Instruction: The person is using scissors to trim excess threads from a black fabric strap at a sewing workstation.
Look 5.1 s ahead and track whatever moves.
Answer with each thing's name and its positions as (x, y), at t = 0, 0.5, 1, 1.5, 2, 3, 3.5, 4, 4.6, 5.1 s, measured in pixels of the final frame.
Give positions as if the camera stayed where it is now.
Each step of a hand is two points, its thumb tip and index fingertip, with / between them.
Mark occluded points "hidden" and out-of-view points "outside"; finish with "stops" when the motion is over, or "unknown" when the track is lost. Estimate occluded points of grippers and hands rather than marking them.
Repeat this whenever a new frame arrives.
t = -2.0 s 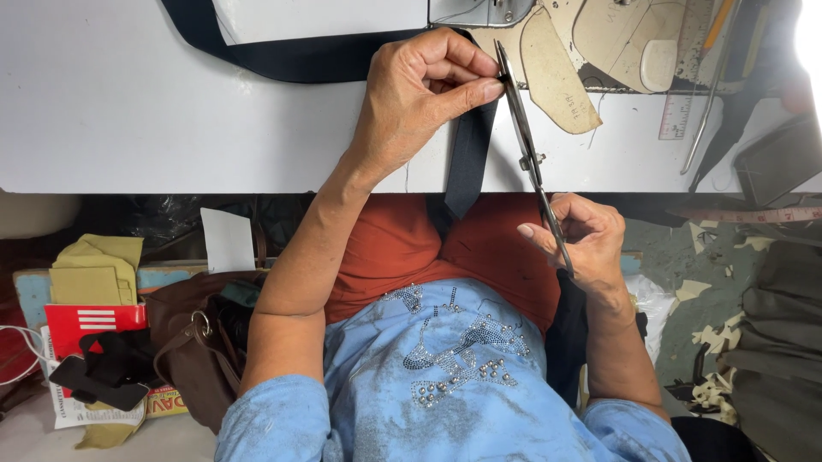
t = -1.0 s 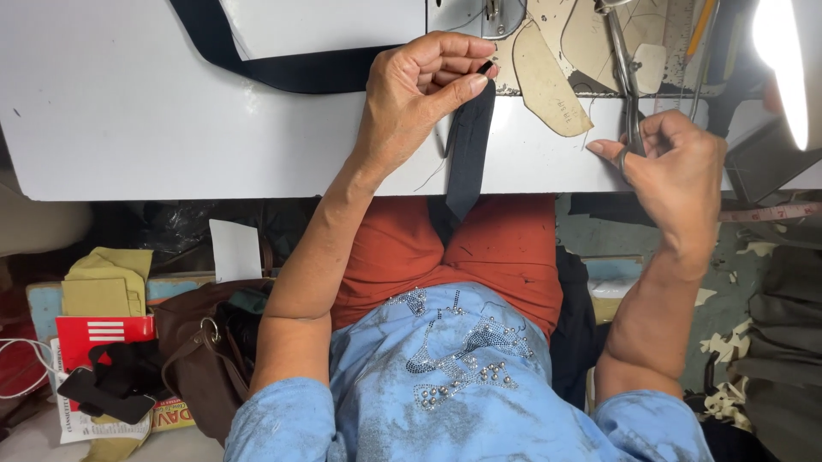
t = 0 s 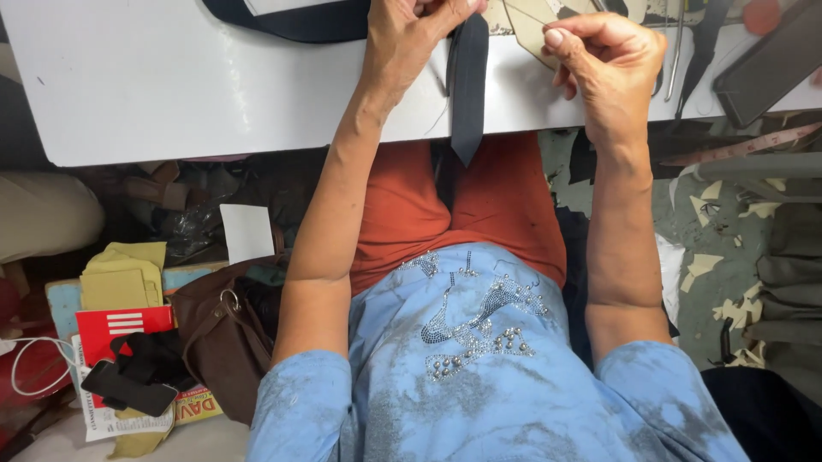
thin black fabric strip with thread: (448, 67) (456, 33) (414, 62) (389, 75) (438, 89) (336, 45) (365, 74) (354, 74) (370, 76) (369, 80)
left hand: (485, 4)/(465, 21) (464, 33)/(468, 21) (390, 64)/(379, 26) (492, 93)/(490, 71) (466, 91)/(465, 76) (405, 68)/(405, 76) (485, 83)/(485, 59) (469, 66)/(462, 74) (475, 71)/(477, 68) (469, 77)/(470, 79)
right hand: (548, 29)/(551, 35) outside (483, 45)/(496, 50) (494, 72)/(499, 77) (527, 56)/(532, 67) (486, 66)/(493, 71) (489, 64)/(496, 68) (609, 53)/(608, 55) outside unknown

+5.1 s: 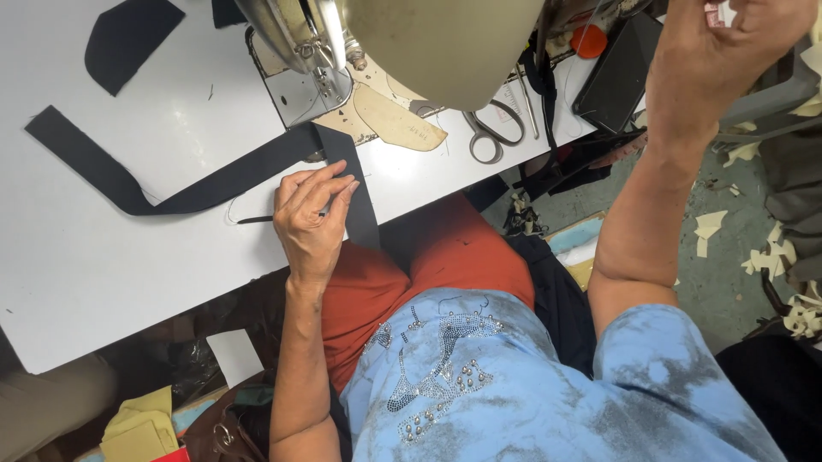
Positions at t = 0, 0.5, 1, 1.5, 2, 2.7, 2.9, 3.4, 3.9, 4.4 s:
thin black fabric strip with thread: (265, 218) (266, 216) (267, 214) (266, 213) (265, 213) (264, 218) (265, 223) (260, 230) (269, 229) (239, 246)
left hand: (352, 181)/(352, 183) (355, 180)/(353, 179) (351, 178)/(353, 178) (350, 177)/(350, 177) (350, 176)/(350, 176) (348, 174)/(348, 175) (351, 163)/(347, 166) (346, 168)/(341, 168) (295, 184)/(284, 183) (263, 198)/(253, 195)

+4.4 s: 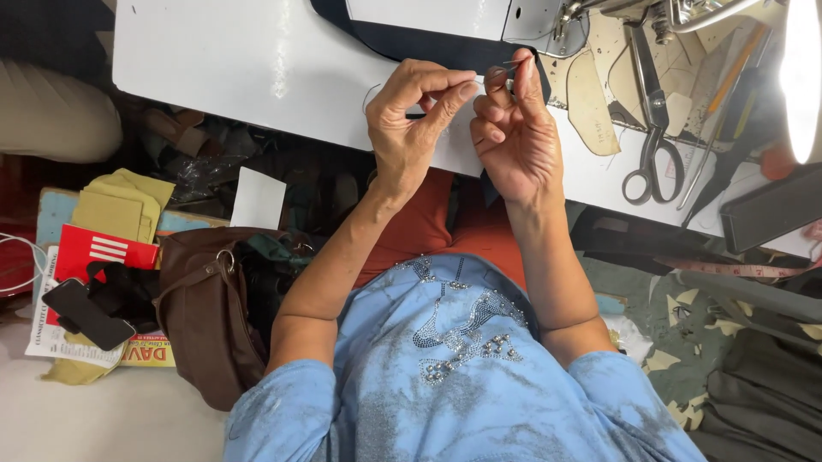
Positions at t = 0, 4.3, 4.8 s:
thin black fabric strip with thread: (415, 115) (397, 121) (394, 119)
left hand: (473, 89)/(471, 80) (522, 109)/(521, 108) (519, 106)/(519, 105)

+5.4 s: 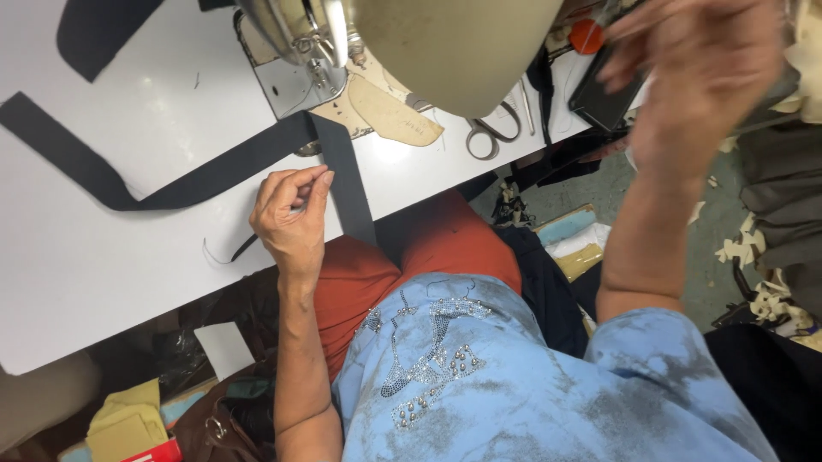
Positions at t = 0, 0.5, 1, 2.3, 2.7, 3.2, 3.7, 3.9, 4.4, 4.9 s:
thin black fabric strip with thread: (248, 243) (245, 245) (267, 228) (267, 228) (267, 228) (259, 236) (267, 217) (264, 225) (260, 255) (255, 262)
hand sewing needle: hidden hidden (388, 169) hidden (345, 210) hidden hidden hidden hidden hidden
left hand: (327, 172)/(324, 170) (304, 159)/(303, 160) (371, 179)/(352, 151) (349, 190)/(343, 187) (335, 217)/(334, 215) (311, 162)/(300, 171) (241, 183)/(222, 173) (236, 192)/(208, 176) (208, 211)/(162, 198) (187, 223)/(137, 209)
right hand: (672, 15)/(676, 12) (422, 178)/(423, 182) (392, 162)/(401, 159) (368, 189)/(353, 152) (347, 217)/(354, 215) (397, 150)/(409, 150) (330, 163)/(341, 163) (287, 208)/(293, 201) (292, 221)/(303, 216) (297, 223)/(307, 218)

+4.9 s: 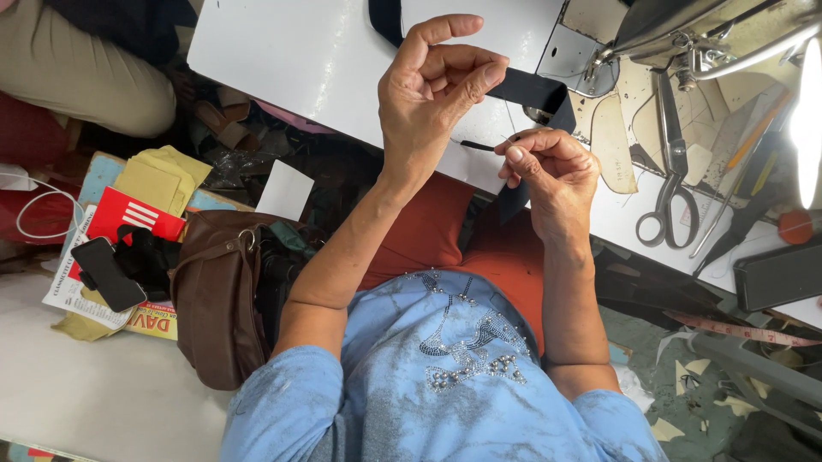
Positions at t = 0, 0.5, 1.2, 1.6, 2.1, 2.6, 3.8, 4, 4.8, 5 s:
thin black fabric strip with thread: (483, 146) (489, 148) (498, 149) (499, 156) (489, 173) (490, 179) (491, 153) (484, 164) (500, 144) (499, 144)
hand sewing needle: hidden (549, 104) (529, 109) (524, 116) (518, 123) (512, 130) (500, 118) (498, 115) stops
left hand: (499, 72)/(479, 30) (526, 109)/(514, 58) (522, 111)/(504, 43) (524, 115)/(511, 64) (524, 137)/(519, 76) (513, 155)/(516, 87) (480, 83)/(481, 103) (477, 85)/(478, 101) (487, 97)/(485, 113) (494, 101)/(488, 111)
right hand: (511, 150)/(517, 154) (552, 116)/(560, 128) (524, 109)/(532, 121) (516, 115)/(533, 126) (526, 138)/(525, 136) (520, 136)/(525, 137) (509, 128)/(511, 131) (506, 128)/(507, 134) (509, 116)/(517, 122) (502, 113)/(509, 112)

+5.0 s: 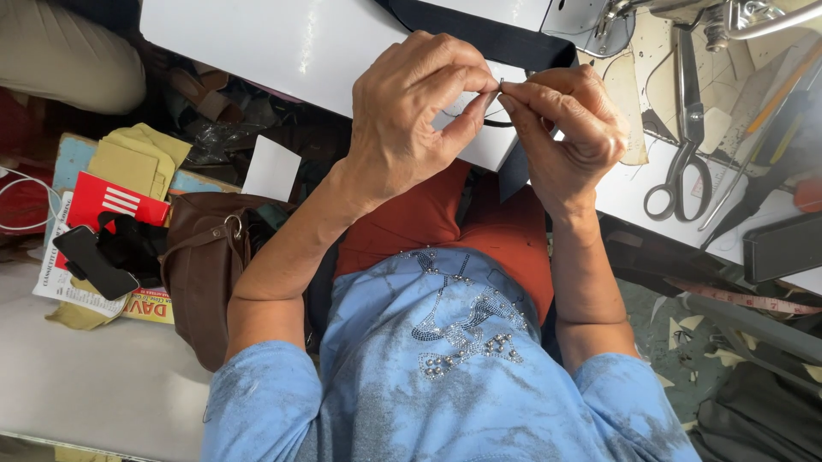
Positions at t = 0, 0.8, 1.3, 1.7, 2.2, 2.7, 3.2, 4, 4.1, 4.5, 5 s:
thin black fabric strip with thread: (497, 124) (493, 139) (501, 145) (503, 142) (497, 145) (502, 149) (497, 147) (498, 151) (496, 152) (490, 152) (503, 107)
hand sewing needle: (500, 87) (506, 103) (503, 102) (502, 102) (499, 101) hidden hidden hidden hidden (490, 100) (550, 65)
left hand: (492, 78)/(485, 90) (501, 108)/(503, 95) (503, 103)/(503, 108) (481, 93)/(488, 108) (485, 99)/(483, 107) (489, 94)/(495, 96) (486, 84)/(489, 96) (477, 87)/(485, 103) (467, 88)/(484, 107) (456, 80)/(467, 95) (491, 116)/(501, 77)
right hand: (501, 89)/(509, 89) (520, 104)/(520, 112) (512, 108)/(515, 109) (511, 97)/(521, 117) (509, 92)/(514, 109) (523, 91)/(523, 102) (516, 95)/(516, 101) (508, 103)/(513, 107) (506, 105)/(513, 110) (510, 109)/(513, 117) (560, 75)/(560, 76)

